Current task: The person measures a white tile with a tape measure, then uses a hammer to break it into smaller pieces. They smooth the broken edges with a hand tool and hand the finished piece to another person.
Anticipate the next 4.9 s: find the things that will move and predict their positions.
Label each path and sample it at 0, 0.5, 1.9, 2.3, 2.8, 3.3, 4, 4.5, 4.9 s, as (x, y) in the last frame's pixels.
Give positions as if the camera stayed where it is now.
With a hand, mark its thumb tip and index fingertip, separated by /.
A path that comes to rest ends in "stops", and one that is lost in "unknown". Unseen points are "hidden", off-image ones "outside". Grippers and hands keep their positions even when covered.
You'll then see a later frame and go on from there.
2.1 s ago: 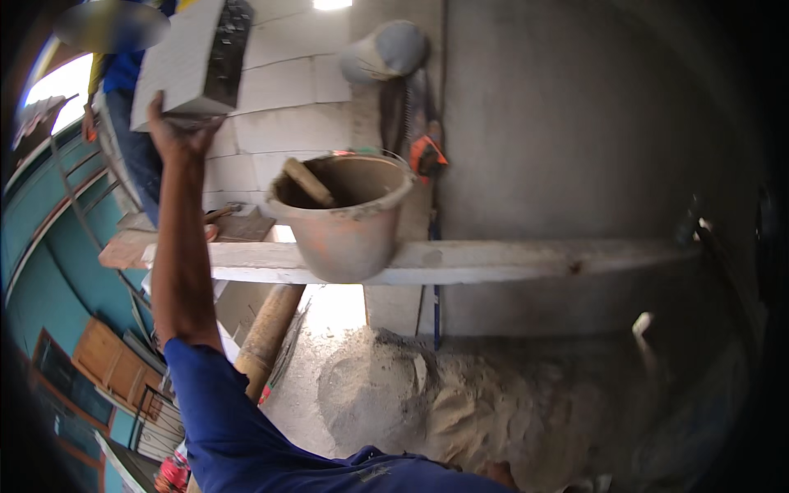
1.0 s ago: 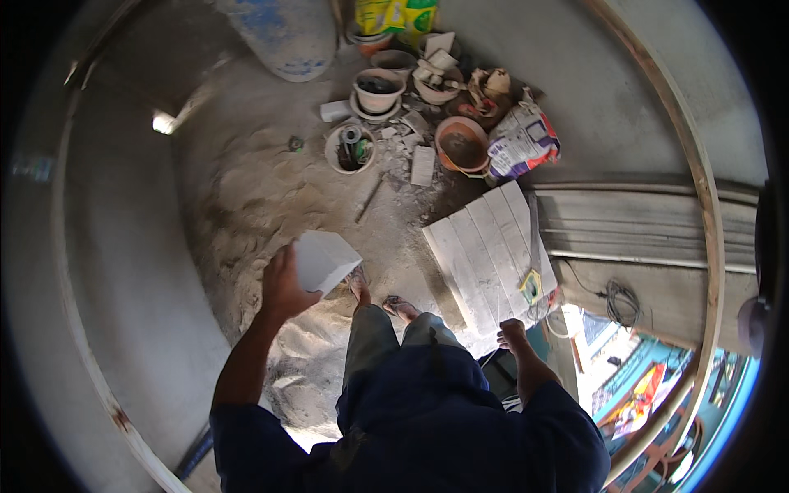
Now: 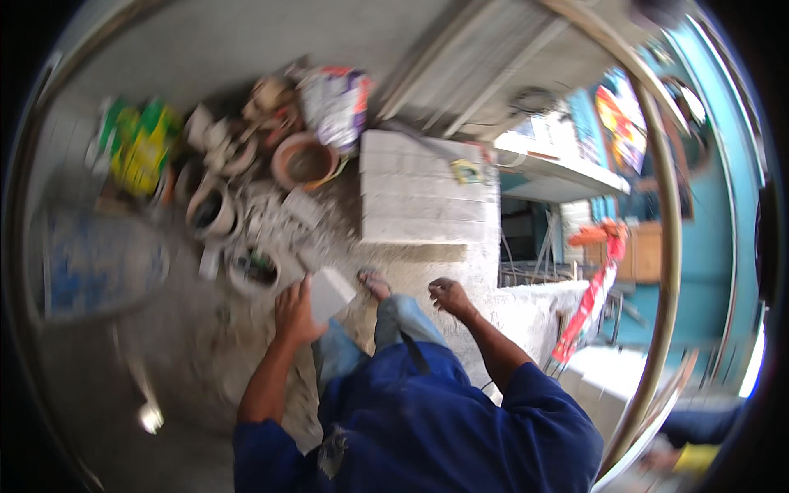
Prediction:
white concrete block tile: (329, 293) (328, 291) (418, 275) (418, 257) (404, 229) (395, 204) (409, 220) stops
orange and black tape measure: hidden hidden hidden hidden (484, 287) (447, 260) (435, 239) (421, 235) (418, 240)
left hand: (321, 319)/(307, 274) (316, 309)/(336, 257) (409, 299)/(419, 245) (409, 276)/(417, 227) (406, 226)/(411, 194) (402, 190)/(399, 179) (432, 231)/(430, 213) (422, 243)/(420, 220) (420, 251)/(421, 233)
right hand: (429, 288)/(429, 289) (567, 434)/(568, 426) (630, 465)/(624, 478) (668, 430)/(666, 432) (492, 286)/(488, 283) (457, 258)/(450, 253) (435, 246)/(441, 228) (437, 240)/(442, 223) (426, 246)/(423, 239)

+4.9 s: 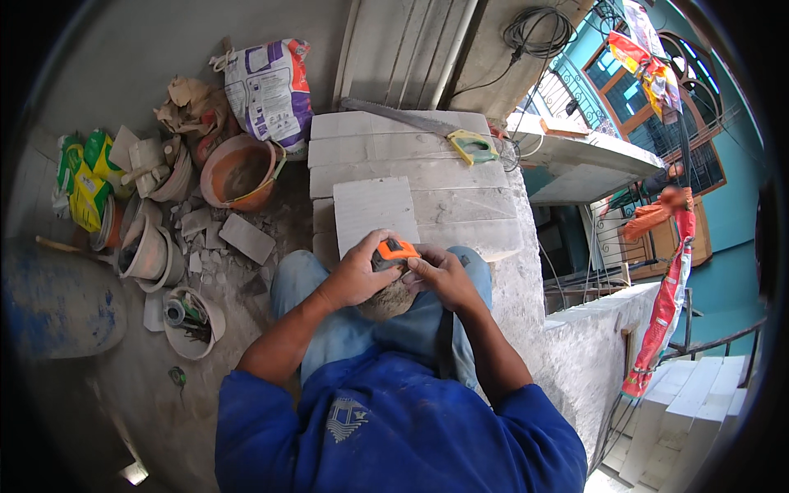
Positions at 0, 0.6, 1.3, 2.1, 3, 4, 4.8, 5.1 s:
orange and black tape measure: (393, 253) (381, 296) (303, 284) (297, 208) (305, 214) stops
left hand: (398, 272)/(397, 238) (392, 313)/(383, 264) (331, 273)/(331, 282) (320, 196)/(321, 201) (327, 205)/(330, 207) (331, 199)/(331, 204) stops
right hand: (408, 261)/(406, 250) (394, 289)/(390, 280) (430, 204)/(428, 208) (405, 187)/(404, 175) stops

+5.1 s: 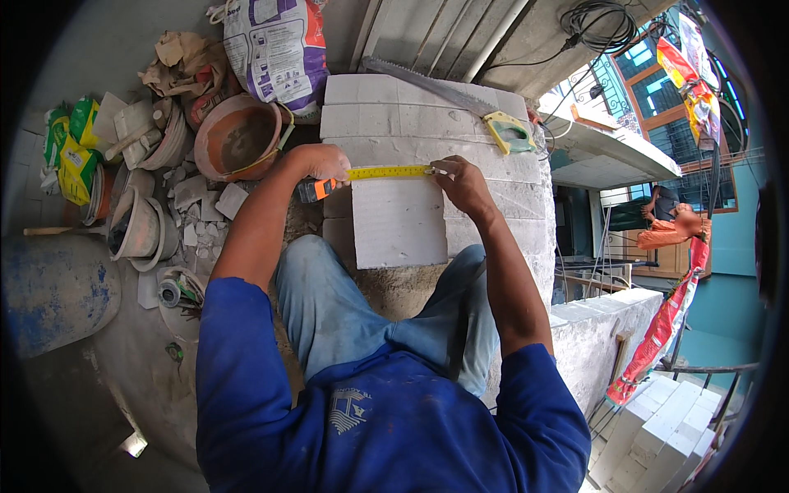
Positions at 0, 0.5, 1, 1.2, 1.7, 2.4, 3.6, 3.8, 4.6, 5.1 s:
orange and black tape measure: (317, 189) (318, 189) (318, 192) (317, 191) (315, 192) (314, 195) (317, 202) (319, 205) (315, 221) (288, 203)
left hand: (345, 180)/(343, 184) (346, 181)/(345, 184) (346, 181)/(345, 185) (346, 182)/(343, 185) (344, 182)/(341, 185) (343, 185)/(341, 187) (346, 196)/(345, 197) (346, 199)/(346, 199) (345, 212)/(344, 212) (318, 189)/(316, 195)
right hand: (437, 176)/(434, 166) (435, 177)/(433, 168) (435, 175)/(434, 167) (436, 178)/(434, 169) (435, 179)/(433, 170) (434, 183)/(433, 174) (435, 189)/(434, 179) (436, 194)/(435, 183) (434, 207)/(434, 195) (407, 280)/(410, 236)

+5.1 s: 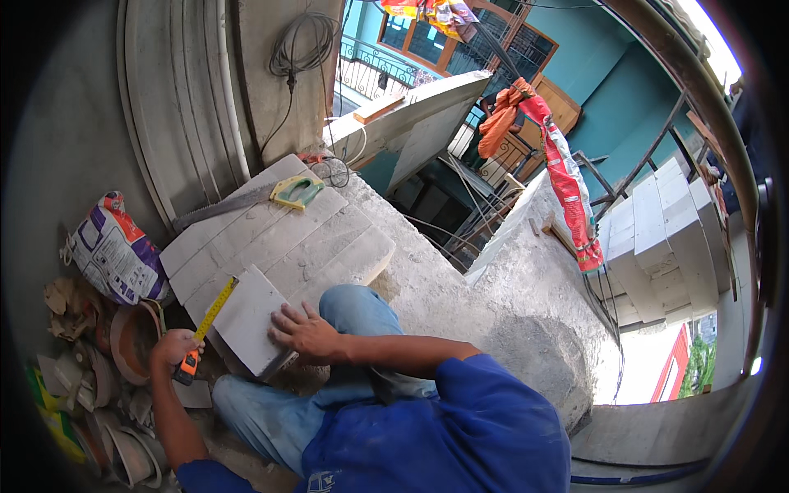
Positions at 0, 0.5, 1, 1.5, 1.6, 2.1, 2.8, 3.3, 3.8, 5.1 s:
orange and black tape measure: (187, 366) (185, 376) (206, 362) (207, 358) (206, 355) (206, 354) (206, 352) (205, 352) (211, 364) (219, 381)
left hand: (197, 342)/(200, 348) (196, 350)/(199, 353) (219, 344)/(222, 345) (220, 339)/(223, 339) (219, 338)/(223, 337) (219, 335)/(222, 336) (220, 334)/(223, 336) (218, 335)/(221, 336) (225, 343)/(227, 344) (234, 361)/(236, 362)
right hand: (298, 357)/(269, 327) (278, 338)/(257, 319) (271, 296)/(261, 283) (269, 290)/(262, 278) (269, 287)/(262, 277) (265, 282)/(260, 275) (265, 286)/(260, 279) (262, 281)/(260, 276) (272, 291)/(268, 287) (288, 314)/(284, 307)

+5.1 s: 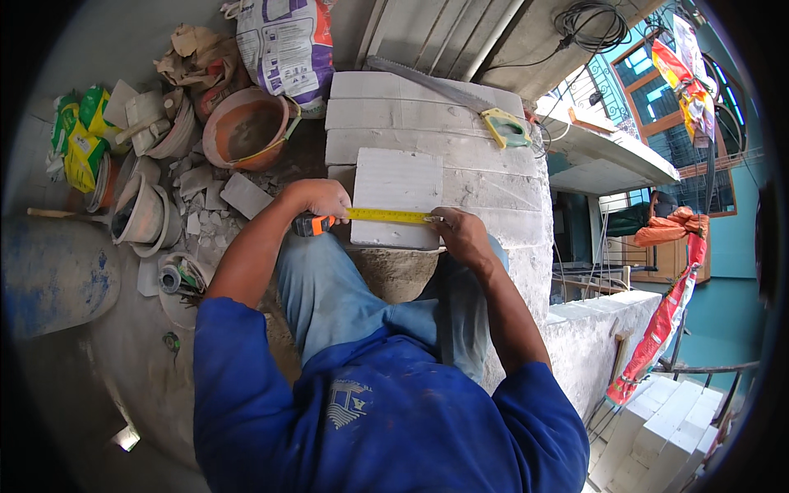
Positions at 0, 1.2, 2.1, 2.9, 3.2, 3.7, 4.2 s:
orange and black tape measure: (313, 224) (315, 224) (312, 236) (295, 248) (351, 253) (422, 261) (416, 272)
left hand: (344, 219)/(342, 221) (346, 220)/(343, 222) (342, 231)/(340, 234) (323, 246)/(317, 247) (377, 226)/(378, 235) (431, 231)/(432, 234) (416, 245)/(412, 244)
right hand: (436, 226)/(436, 216) (436, 229)/(435, 218) (435, 243)/(434, 235) (419, 265)/(424, 245) (408, 268)/(426, 219) (421, 281)/(420, 238) (422, 279)/(408, 250)

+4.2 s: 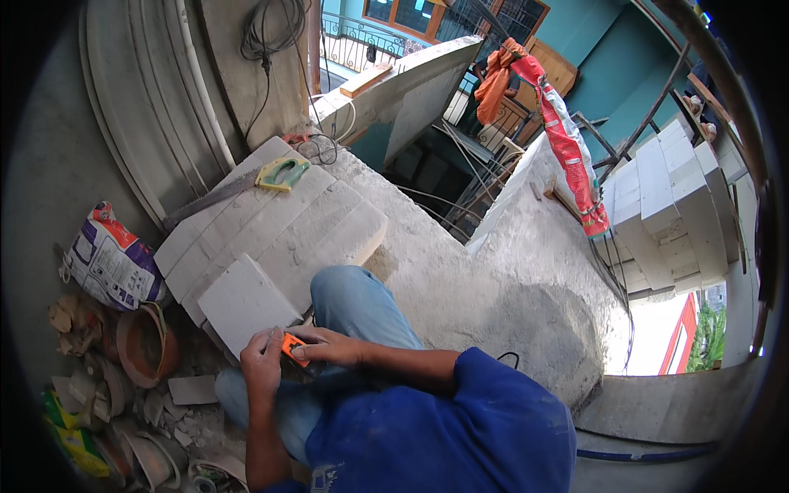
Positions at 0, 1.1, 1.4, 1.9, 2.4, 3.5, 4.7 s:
orange and black tape measure: (295, 349) (338, 296) (430, 298) hidden hidden hidden (419, 325)
wooden-handled hatchet hammer: hidden hidden hidden (220, 437) (256, 444) (206, 436) (288, 322)
left hand: (275, 333)/(278, 332) (197, 379)/(204, 378) (197, 407)/(179, 412) (221, 386)/(203, 386) (286, 440)/(283, 450) (247, 443)/(250, 446) (211, 255)/(208, 268)
right hand: (294, 353)/(277, 339) (414, 254)/(387, 232) (421, 283)/(442, 269) (421, 301)/(435, 291) (383, 233)/(394, 220) (283, 322)/(281, 297) (271, 332)/(269, 329)

